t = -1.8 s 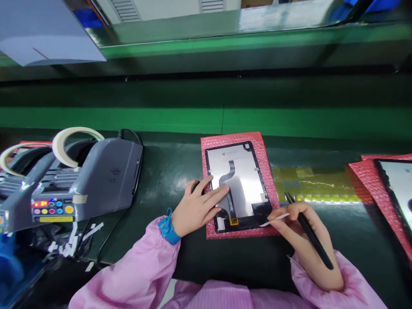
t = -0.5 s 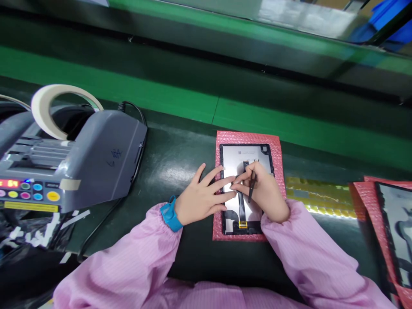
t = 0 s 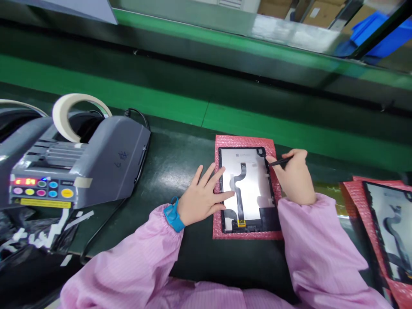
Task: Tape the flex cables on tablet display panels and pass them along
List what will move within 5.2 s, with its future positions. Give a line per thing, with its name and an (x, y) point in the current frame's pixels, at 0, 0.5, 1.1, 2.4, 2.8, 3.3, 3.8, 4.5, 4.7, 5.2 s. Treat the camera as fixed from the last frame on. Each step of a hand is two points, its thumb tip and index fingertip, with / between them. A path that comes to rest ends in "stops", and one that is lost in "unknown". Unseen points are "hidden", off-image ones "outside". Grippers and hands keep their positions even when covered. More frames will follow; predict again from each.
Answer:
black tweezers: (281, 161) (295, 122) (343, 236) outside (385, 245) (297, 217) (345, 222) (340, 225) (346, 228) (294, 249)
tablet display panel: (248, 189) (255, 146) (224, 93) stops
pink bubble wrap sheet: (248, 186) (254, 149) (221, 98) stops
tablet display panel: (392, 228) (392, 228) (392, 228) (396, 218) (319, 176) (248, 179) (240, 190) stops
pink bubble wrap sheet: (386, 225) (386, 225) (386, 225) (373, 221) (300, 195) (238, 188) (243, 188) stops
small yellow tape piece: hidden hidden hidden hidden hidden hidden hidden (302, 203) (305, 208) (254, 227)
left hand: (224, 208)/(234, 193) (220, 195)/(230, 179) (230, 196)/(241, 190) (397, 226)/(386, 218) (310, 196)/(290, 184) (223, 178)/(212, 181) (226, 188)/(215, 184) (230, 238)/(236, 207) (230, 237)/(234, 205) (231, 245)/(240, 222)
right hand: (264, 157)/(283, 158) (271, 120)/(290, 123) (332, 218)/(344, 229) outside (367, 223)/(373, 228) (285, 200)/(292, 207) (331, 206)/(321, 205) (314, 207)/(315, 216) (321, 209)/(324, 219) (276, 234)/(280, 244)

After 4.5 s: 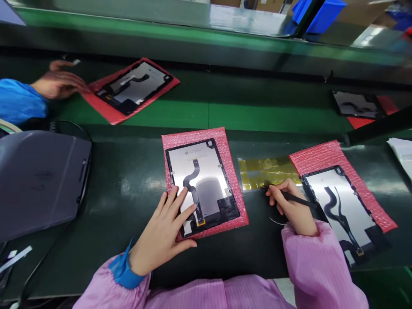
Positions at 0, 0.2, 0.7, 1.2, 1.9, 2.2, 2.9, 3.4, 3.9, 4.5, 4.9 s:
black tweezers: (292, 197) (296, 200) (247, 233) (233, 240) (233, 241) (234, 241) (248, 244) (248, 247) (233, 223) (205, 187) (202, 183)
white tape strip: hidden hidden hidden hidden hidden hidden outside outside (151, 267) (151, 216) (146, 205)
small yellow tape piece: (261, 185) (262, 189) (213, 221) (202, 225) (203, 224) (204, 224) (205, 227) stops
left hand: (195, 238)/(196, 205) (197, 236)/(197, 203) (196, 245)/(202, 219) (196, 245)/(203, 223) (196, 244)/(202, 224) (195, 244)/(204, 228) (135, 258)/(142, 231) outside/(12, 276) (184, 255)/(196, 239) (199, 235)/(204, 218) (205, 236)/(205, 219)
right hand: (269, 186)/(274, 194) (273, 187)/(280, 196) (230, 223)/(237, 231) (211, 229)/(219, 237) (211, 230)/(218, 237) (211, 229)/(217, 236) (229, 233)/(231, 232) (233, 230)/(229, 234) (198, 229)/(223, 215) (182, 197)/(202, 186) (181, 191)/(197, 183)

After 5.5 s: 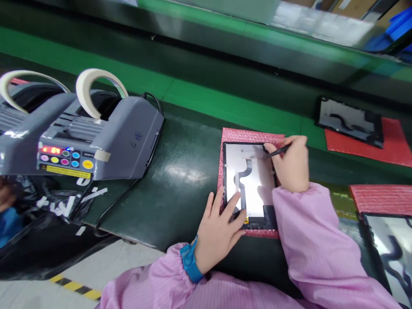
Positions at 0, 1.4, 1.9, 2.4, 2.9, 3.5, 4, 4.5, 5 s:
black tweezers: (278, 152) (310, 101) (325, 127) (289, 168) (303, 129) (348, 192) (350, 207) (343, 220) (336, 221)
tablet display panel: (350, 120) (350, 120) (319, 96) (305, 125) (274, 138) (297, 163) (255, 173) (253, 166) (250, 169)
pink bubble wrap sheet: (367, 140) (367, 140) (345, 119) (295, 170) (276, 176) (269, 189) (262, 177) (260, 169) (257, 168)
left hand: (244, 231)/(245, 213) (216, 196)/(222, 182) (219, 198)/(229, 189) (281, 159)/(275, 153) (258, 173)/(255, 160) (243, 148)/(239, 147) (240, 140)/(233, 136) (237, 150)/(235, 124) (248, 206)/(258, 185)
right hand: (264, 147)/(283, 148) (292, 110)/(312, 97) (322, 128)/(325, 123) (268, 175)/(283, 163) (283, 129)/(301, 126) (332, 176)/(336, 186) (337, 190)/(328, 195) (324, 201)/(324, 206) (314, 201)/(317, 208)

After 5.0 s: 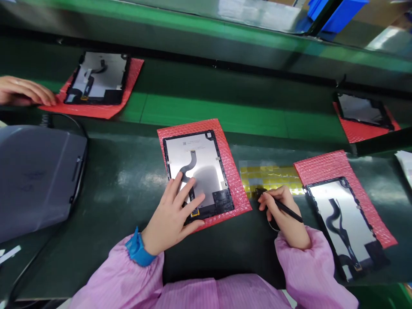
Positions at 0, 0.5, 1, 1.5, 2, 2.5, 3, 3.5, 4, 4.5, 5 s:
black tweezers: (283, 208) (289, 211) (235, 229) (227, 232) (226, 231) (237, 230) (237, 237) (236, 234) (225, 255) (220, 256) (227, 259)
white tape strip: hidden hidden hidden hidden hidden hidden hidden outside (116, 257) (167, 254) (155, 260)
small yellow tape piece: (256, 191) (254, 191) (201, 215) stops
left hand: (202, 218)/(205, 194) (202, 221)/(204, 196) (191, 227)/(196, 205) (191, 227)/(197, 208) (191, 228)/(199, 210) (189, 227)/(203, 217) outside outside (98, 271)/(112, 272) (177, 251)/(181, 254) (185, 259)/(192, 255)
right hand: (263, 194)/(269, 198) (274, 197)/(280, 206) (218, 218)/(224, 227) (209, 221)/(215, 228) (207, 220)/(213, 227) (220, 214)/(226, 222) (220, 228)/(224, 232) (220, 227)/(224, 231) (212, 247)/(214, 247) (203, 249)/(205, 251) (216, 257)/(209, 246)

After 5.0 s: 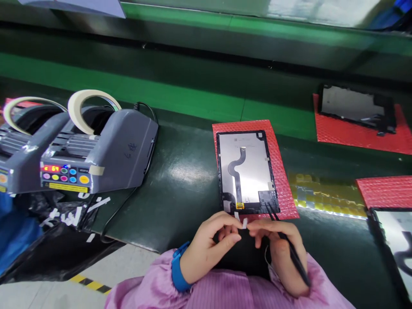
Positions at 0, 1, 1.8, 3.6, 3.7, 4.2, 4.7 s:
black tweezers: (290, 247) (250, 166) (260, 136) hidden (342, 117) (301, 228) (350, 219)
tablet display panel: (357, 107) (357, 107) (357, 107) hidden (292, 107) (282, 162) (264, 168)
pink bubble wrap sheet: (359, 124) (359, 124) (359, 124) hidden (282, 133) (258, 171) (241, 173)
white tape strip: (244, 223) (224, 172) (184, 74) stops
left hand: (240, 237)/(243, 236) (238, 216)/(243, 204) (246, 223)/(244, 209) (240, 206)/(250, 193) (250, 206)/(258, 190) (253, 166)/(227, 146) (229, 188)/(212, 156)
right hand: (278, 242)/(267, 231) (227, 171)/(246, 165) (234, 148)/(256, 140) unknown

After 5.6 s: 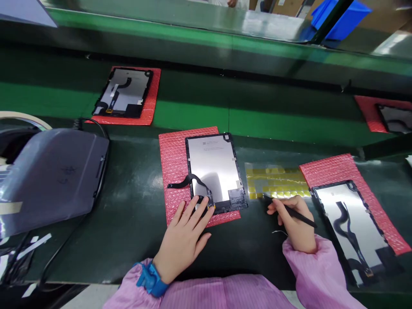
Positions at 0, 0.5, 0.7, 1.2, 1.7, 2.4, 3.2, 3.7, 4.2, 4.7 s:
black tweezers: (292, 212) (292, 212) (291, 212) (269, 223) (247, 222) (243, 221) (243, 222) stops
small yellow tape piece: (259, 195) (259, 195) (260, 197) (236, 209) (212, 209) stops
left hand: (210, 231)/(215, 208) (212, 232)/(216, 208) (213, 232)/(216, 209) (211, 232)/(210, 217) (210, 234)/(211, 221) stops
right hand: (272, 201)/(279, 207) (269, 201)/(275, 207) (270, 201)/(280, 209) (253, 214)/(262, 225) (226, 213)/(235, 222) (223, 212)/(231, 221) (224, 213)/(231, 222) (223, 214)/(229, 222) stops

